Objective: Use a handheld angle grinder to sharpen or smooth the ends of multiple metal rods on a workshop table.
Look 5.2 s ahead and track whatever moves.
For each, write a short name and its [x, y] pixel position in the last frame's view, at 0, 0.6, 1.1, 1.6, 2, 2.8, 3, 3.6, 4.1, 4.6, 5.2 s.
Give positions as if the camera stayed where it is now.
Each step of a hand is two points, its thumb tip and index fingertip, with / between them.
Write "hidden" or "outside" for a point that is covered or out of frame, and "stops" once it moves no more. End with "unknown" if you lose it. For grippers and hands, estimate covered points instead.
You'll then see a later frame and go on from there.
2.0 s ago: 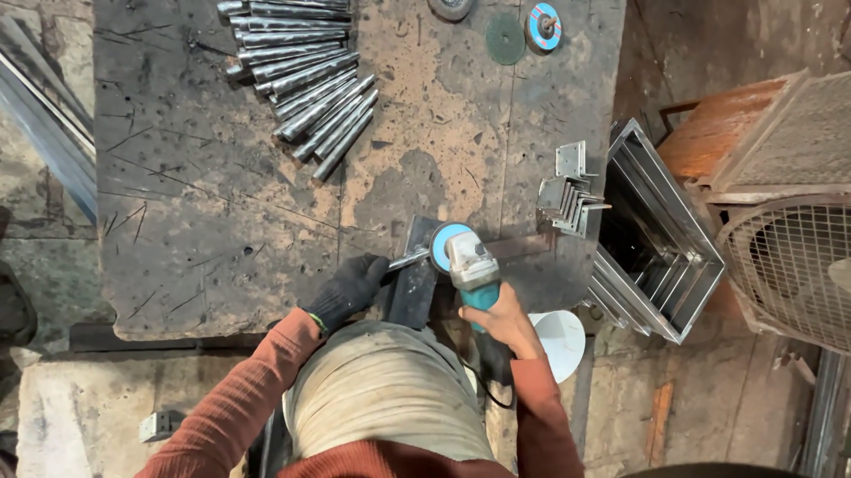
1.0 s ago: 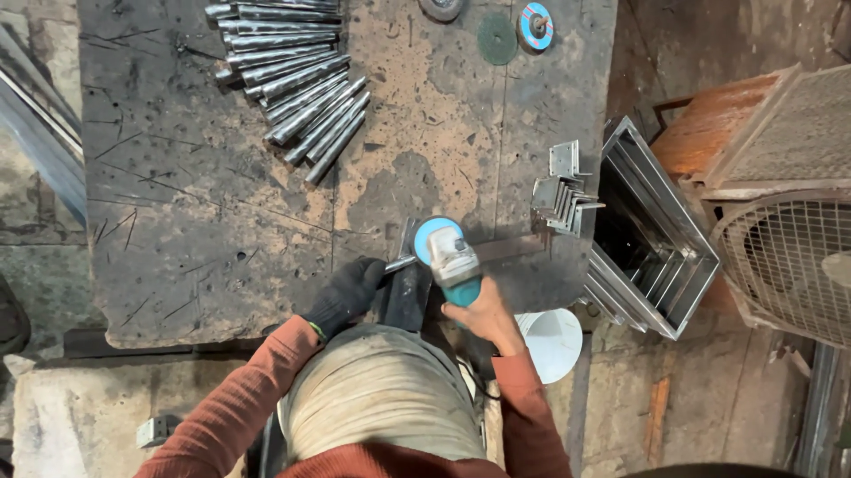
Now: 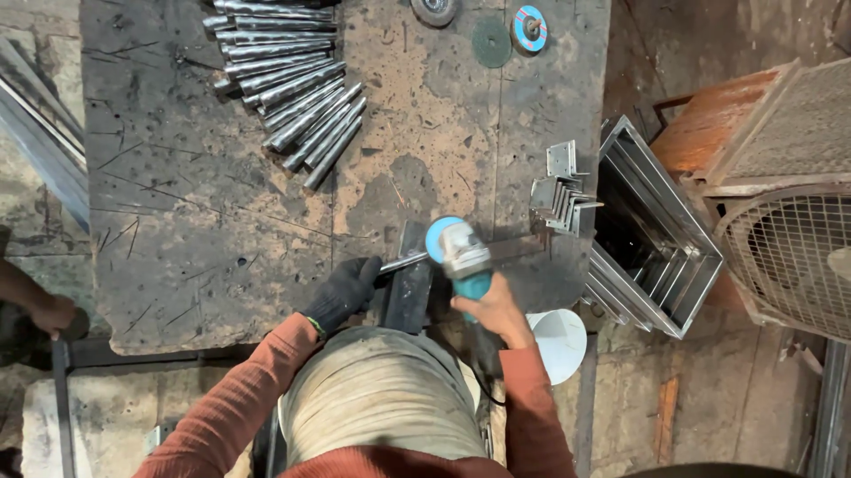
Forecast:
teal angle grinder with blue disc: [468, 267] [472, 278] [470, 271] [465, 268] [475, 269] [446, 275] [464, 267] [500, 277] [485, 293] [480, 279] [457, 276]
left hand: [378, 260]/[383, 279] [381, 262]/[385, 275] [385, 266]/[385, 260] [385, 268]/[386, 262] [379, 261]/[382, 283] [381, 261]/[380, 272] [380, 263]/[382, 280] [377, 257]/[384, 287] [384, 268]/[383, 258] stops
right hand: [455, 303]/[467, 278] [456, 313]/[465, 301] [455, 306]/[466, 297] [452, 304]/[466, 284] [460, 304]/[473, 286] [437, 314]/[450, 287] [449, 303]/[463, 281] [484, 308]/[496, 286] [467, 327]/[475, 316] [464, 314]/[472, 301] [446, 314]/[460, 295]

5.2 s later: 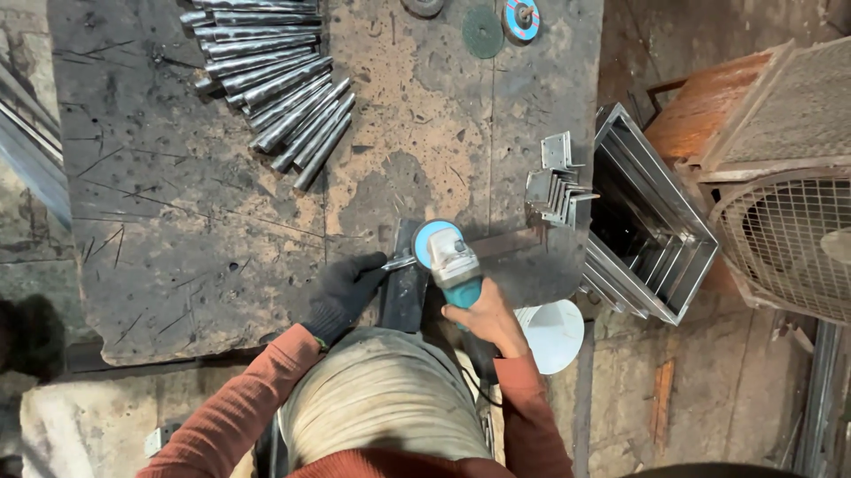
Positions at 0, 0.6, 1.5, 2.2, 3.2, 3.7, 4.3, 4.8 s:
teal angle grinder with blue disc: [456, 272] [474, 267] [476, 263] [458, 273] [455, 267] [485, 296] [455, 296] [446, 304]
right hand: [447, 311]/[459, 291] [458, 301]/[470, 283] [462, 298]/[472, 286] [452, 312]/[465, 291] [449, 306]/[463, 285] [469, 333]/[476, 308] [440, 332]/[451, 315] [439, 344]/[444, 316]

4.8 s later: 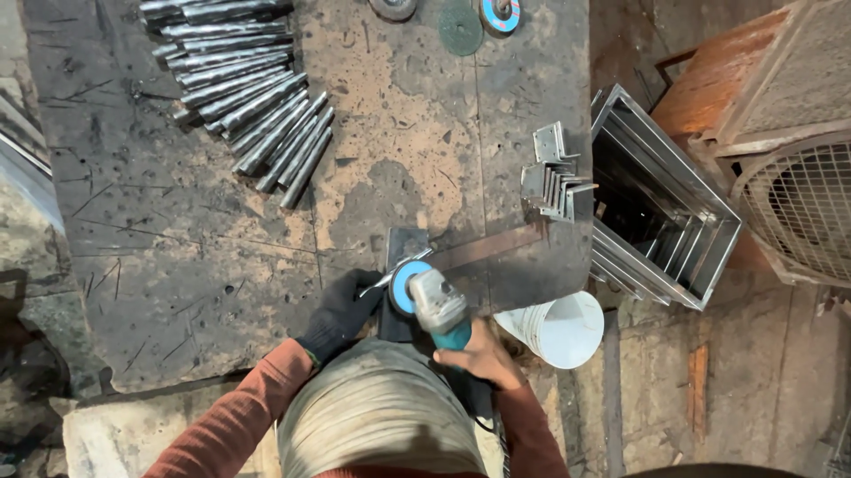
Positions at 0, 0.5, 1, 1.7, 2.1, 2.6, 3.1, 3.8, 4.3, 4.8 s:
left hand: [378, 291]/[377, 280] [373, 284]/[380, 284] [376, 280]/[377, 264] [377, 276]/[379, 262] [370, 261]/[369, 261] [381, 277]/[381, 262] [379, 272]/[381, 264] [372, 262]/[378, 254] [380, 279]/[381, 262] [377, 272]/[378, 260]

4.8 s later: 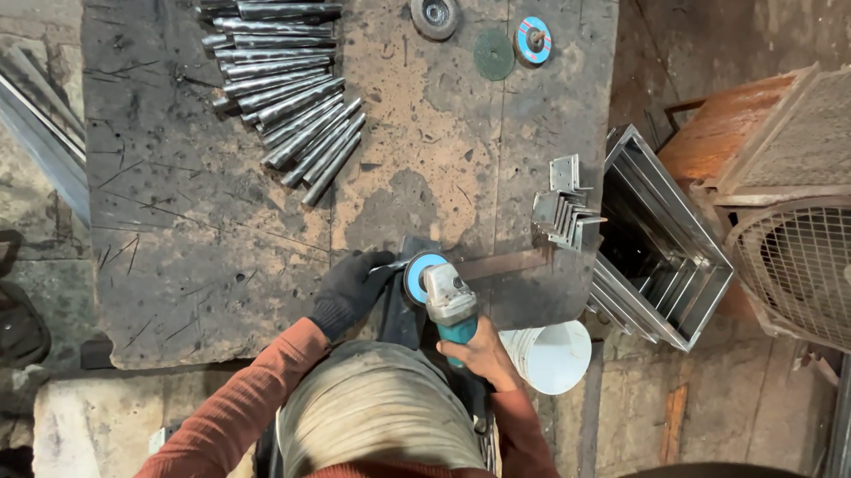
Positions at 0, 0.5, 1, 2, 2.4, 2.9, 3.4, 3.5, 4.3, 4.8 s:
teal angle grinder with blue disc: [452, 308] [451, 310] [462, 311] [457, 298] [455, 297] [456, 306] [447, 301] [447, 299] [458, 312] [470, 329]
shiny metal rod: [396, 266] [399, 260] [402, 262] [397, 258] [393, 255] [396, 258] [389, 261] [390, 258] [385, 249] [406, 285]
left hand: [386, 270]/[387, 258] [383, 256]/[372, 274] [388, 271]/[389, 256] [387, 257]/[381, 257] [380, 244]/[380, 275] [387, 267]/[386, 253] [384, 267]/[386, 257] [383, 266]/[383, 256] [366, 252]/[372, 271] [386, 301]/[392, 292]
right hand: [442, 346]/[451, 333] [441, 348]/[451, 335] [449, 349]/[451, 337] [445, 336]/[450, 322] [444, 336]/[450, 330] [445, 344]/[449, 330] [435, 337]/[441, 318] [436, 336]/[441, 319] [445, 350]/[447, 333] [454, 366]/[459, 343]

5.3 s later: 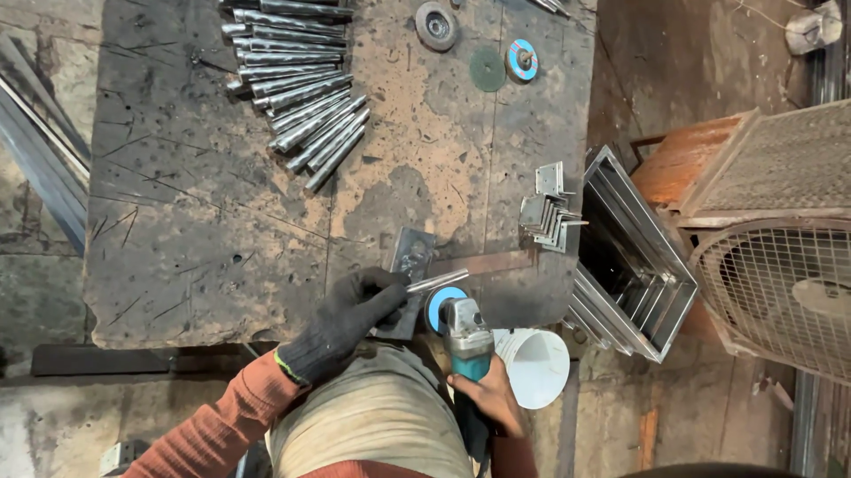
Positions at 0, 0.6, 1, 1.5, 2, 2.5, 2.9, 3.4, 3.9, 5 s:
teal angle grinder with blue disc: [471, 345] [476, 349] [485, 346] [493, 337] [520, 313] [537, 295] [460, 338] [454, 336] [460, 338] [497, 292]
shiny metal rod: [425, 284] [424, 282] [360, 206] [312, 50] hidden hidden hidden hidden hidden hidden
left hand: [397, 292]/[402, 294] [402, 304]/[397, 291] [359, 214]/[350, 194] [301, 59]/[301, 40] [401, 201]/[403, 198] [499, 416]/[503, 383] [483, 356]/[485, 374] [475, 354]/[478, 366] [483, 356]/[482, 376] [388, 259]/[361, 226]
right hand: [452, 379]/[460, 362] [458, 383]/[465, 368] [467, 377]/[470, 363] [475, 366]/[485, 340] [495, 339]/[508, 319] [506, 322]/[514, 309] [450, 368]/[457, 338] [453, 370]/[468, 333] [448, 372]/[464, 341] [502, 314]/[514, 276]

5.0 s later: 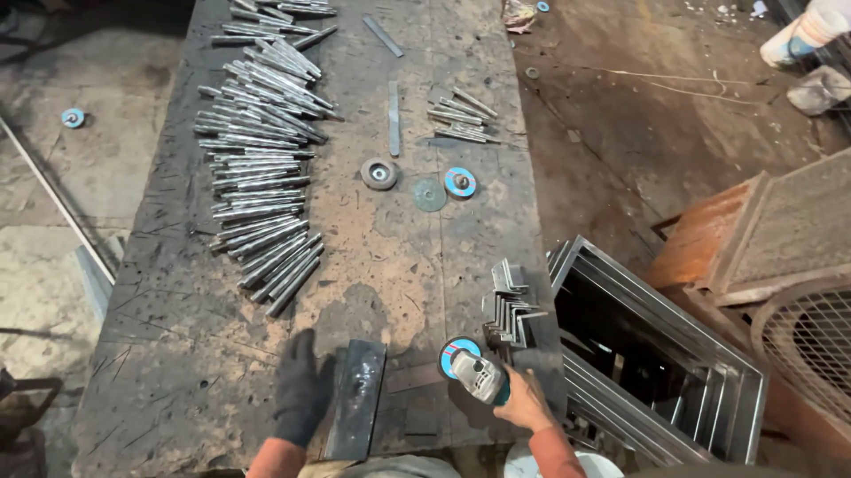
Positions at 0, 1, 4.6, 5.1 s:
bunch of shiny metal rods: [281, 266] [275, 247] [248, 212] [233, 210]
left hand: [336, 355]/[310, 328] [311, 276]/[307, 251] [324, 208]/[308, 174] [302, 229]/[310, 206]
right hand: [496, 409]/[505, 364] [505, 410]/[527, 367] unknown

